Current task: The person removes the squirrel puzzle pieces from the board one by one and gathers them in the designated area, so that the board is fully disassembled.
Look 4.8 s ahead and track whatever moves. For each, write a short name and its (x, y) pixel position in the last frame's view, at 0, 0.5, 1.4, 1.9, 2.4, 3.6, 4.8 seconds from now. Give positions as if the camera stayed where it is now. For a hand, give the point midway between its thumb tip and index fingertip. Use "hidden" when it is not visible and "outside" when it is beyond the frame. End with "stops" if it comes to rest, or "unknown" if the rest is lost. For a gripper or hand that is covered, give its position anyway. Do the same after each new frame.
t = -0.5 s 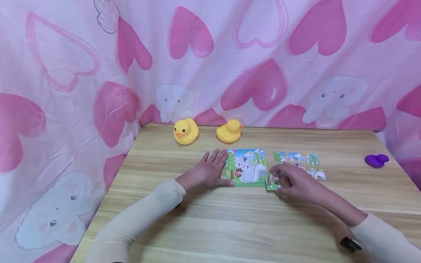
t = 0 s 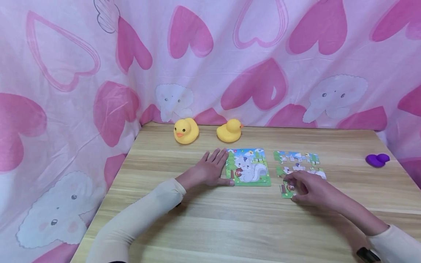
puzzle piece with white squirrel body: (247, 178) (247, 178) (248, 176) (248, 176) (247, 176) (306, 188) (307, 193)
right hand: (289, 191) (277, 183) (248, 178) (247, 178) (247, 178) (306, 190) (269, 176)

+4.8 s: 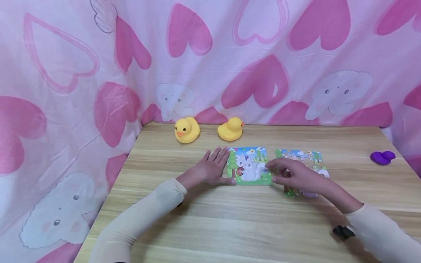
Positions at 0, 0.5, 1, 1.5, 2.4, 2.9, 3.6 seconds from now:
puzzle piece with grass and squirrel tail: (264, 177) (264, 176) (264, 176) (263, 174) (262, 173) (295, 174) (330, 188)
right hand: (270, 175) (260, 175) (258, 175) (260, 176) (263, 175) (296, 177) (331, 190)

